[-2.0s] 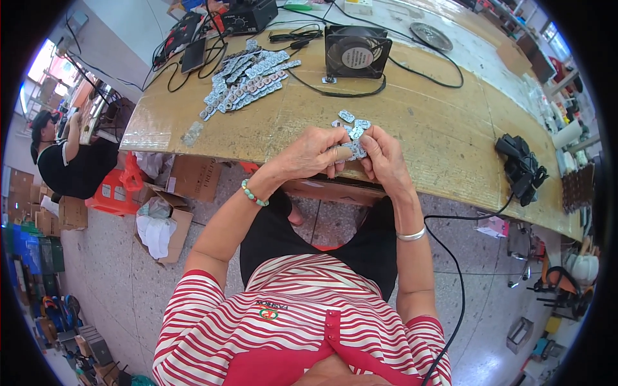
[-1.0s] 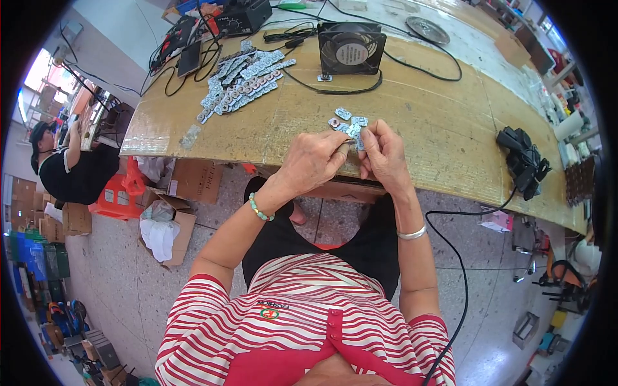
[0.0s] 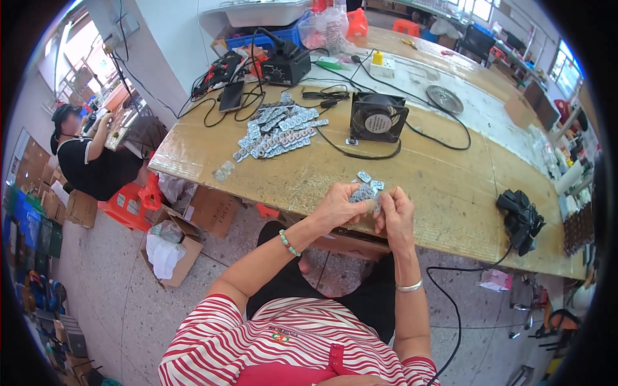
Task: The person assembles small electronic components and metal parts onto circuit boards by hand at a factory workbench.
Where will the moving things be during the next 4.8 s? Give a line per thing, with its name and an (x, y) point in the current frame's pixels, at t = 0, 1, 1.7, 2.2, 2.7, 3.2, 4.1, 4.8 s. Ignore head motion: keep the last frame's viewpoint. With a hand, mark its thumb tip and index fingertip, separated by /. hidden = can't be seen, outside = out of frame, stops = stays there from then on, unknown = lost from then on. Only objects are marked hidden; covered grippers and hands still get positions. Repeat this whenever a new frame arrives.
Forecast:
strip of small circuit boards: (362, 195) (359, 198) (360, 203) (360, 203) (361, 209) (362, 207) (352, 207) (351, 205)
left hand: (375, 204)/(373, 204) (360, 202)/(364, 207) (363, 206)/(362, 214) (362, 208)/(359, 215) (361, 211)/(360, 217) (363, 208)/(359, 215) (360, 209)/(362, 204) (354, 210)/(359, 201)

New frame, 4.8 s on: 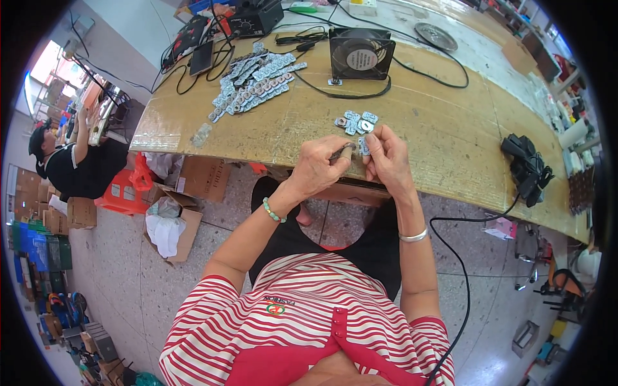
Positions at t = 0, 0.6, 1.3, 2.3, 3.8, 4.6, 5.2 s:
strip of small circuit boards: (341, 151) (341, 139) (346, 144) (348, 148) (343, 147) (333, 129) (343, 142)
left hand: (345, 155)/(350, 145) (355, 142)/(354, 143) (346, 144)/(349, 145) (352, 148)/(353, 150) (350, 151)/(349, 143) (348, 134)/(348, 134) (345, 145)/(350, 144)
right hand: (366, 138)/(366, 146) (364, 136)/(365, 145) (363, 136)/(362, 144) (363, 136)/(361, 145) (368, 135)/(368, 145) (380, 127)/(377, 137) (363, 136)/(363, 147)

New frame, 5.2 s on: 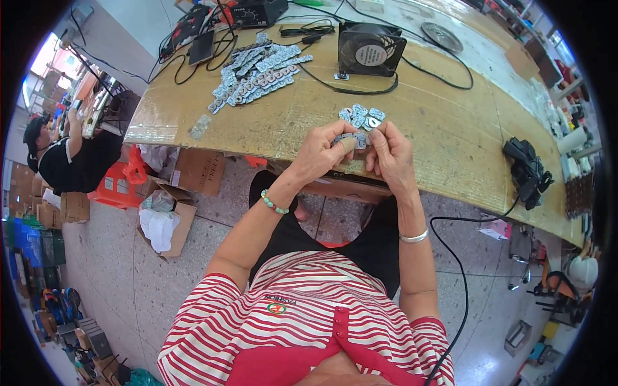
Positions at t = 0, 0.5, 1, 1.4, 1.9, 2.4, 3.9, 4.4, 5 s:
strip of small circuit boards: (351, 139) (355, 142) (352, 140) (352, 143) (351, 142) (358, 142) (360, 141) (362, 143) (364, 145)
left hand: (353, 143)/(358, 141) (359, 145)/(360, 143) (362, 147)/(358, 147) (359, 147)/(355, 144) (359, 145)/(354, 141) (365, 147)/(366, 146) (361, 142)/(362, 148) (361, 141)/(360, 149) (363, 146)/(360, 154)

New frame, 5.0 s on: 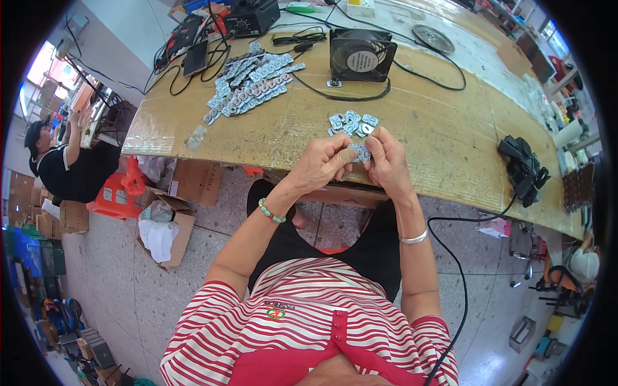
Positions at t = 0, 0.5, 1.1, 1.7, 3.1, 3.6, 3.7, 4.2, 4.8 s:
strip of small circuit boards: (357, 152) (350, 149) (346, 144) (355, 146) (356, 148) (361, 149) (361, 149) (361, 151) (364, 147)
left hand: (356, 153)/(353, 160) (351, 152)/(353, 148) (346, 150)/(348, 145) (353, 145)/(356, 149) (354, 147)/(358, 155) (351, 154)/(359, 144) (351, 154)/(359, 143) (350, 154)/(359, 143) (352, 155)/(353, 149)

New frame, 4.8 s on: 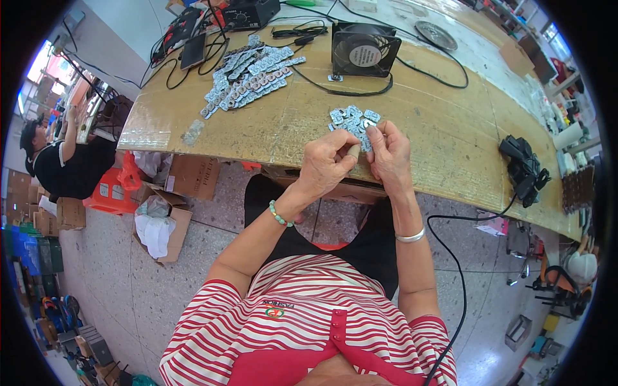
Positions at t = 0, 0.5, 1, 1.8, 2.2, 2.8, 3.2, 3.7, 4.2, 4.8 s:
strip of small circuit boards: hidden hidden hidden (315, 128) (344, 154) (335, 131) (343, 149) (347, 148) (352, 151) (367, 147)
left hand: (353, 152)/(354, 146) (350, 134)/(353, 139) (286, 99)/(285, 89) (301, 129)/(301, 129) (334, 150)/(335, 150) (331, 137)/(328, 130) (332, 139)/(330, 126) (348, 153)/(346, 150) (355, 155)/(354, 153) (367, 153)/(365, 155)
right hand: (369, 129)/(369, 141) (381, 129)/(377, 140) (364, 133)/(359, 142) (369, 137)/(364, 144) (372, 133)/(370, 143) (377, 137)/(371, 148) (361, 146)/(367, 150) (375, 132)/(371, 145) (373, 135)/(370, 147) (385, 136)/(385, 151)

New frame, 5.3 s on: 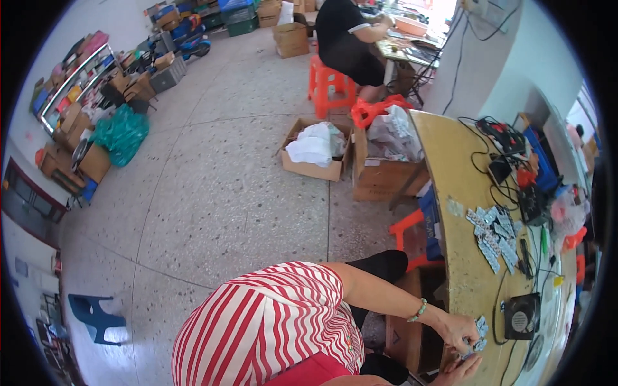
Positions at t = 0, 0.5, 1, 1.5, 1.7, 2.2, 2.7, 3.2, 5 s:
strip of small circuit boards: (468, 349) (469, 346) (464, 345) (462, 335) (460, 339) (461, 322) (459, 333) (461, 337) (466, 336)
left hand: (465, 355)/(461, 351) (464, 352)/(462, 348) (461, 351)/(465, 346) (460, 342)/(466, 339) (458, 345)/(467, 342) (459, 329)/(465, 327) (458, 340)/(464, 337) (459, 342)/(468, 339) (468, 339)/(465, 340)
right hand: (478, 354)/(472, 347) (476, 349)/(472, 343) (476, 358)/(467, 360) (477, 346)/(470, 347) (475, 347)/(468, 349) (478, 344)/(474, 343) (476, 346)/(469, 348) stops

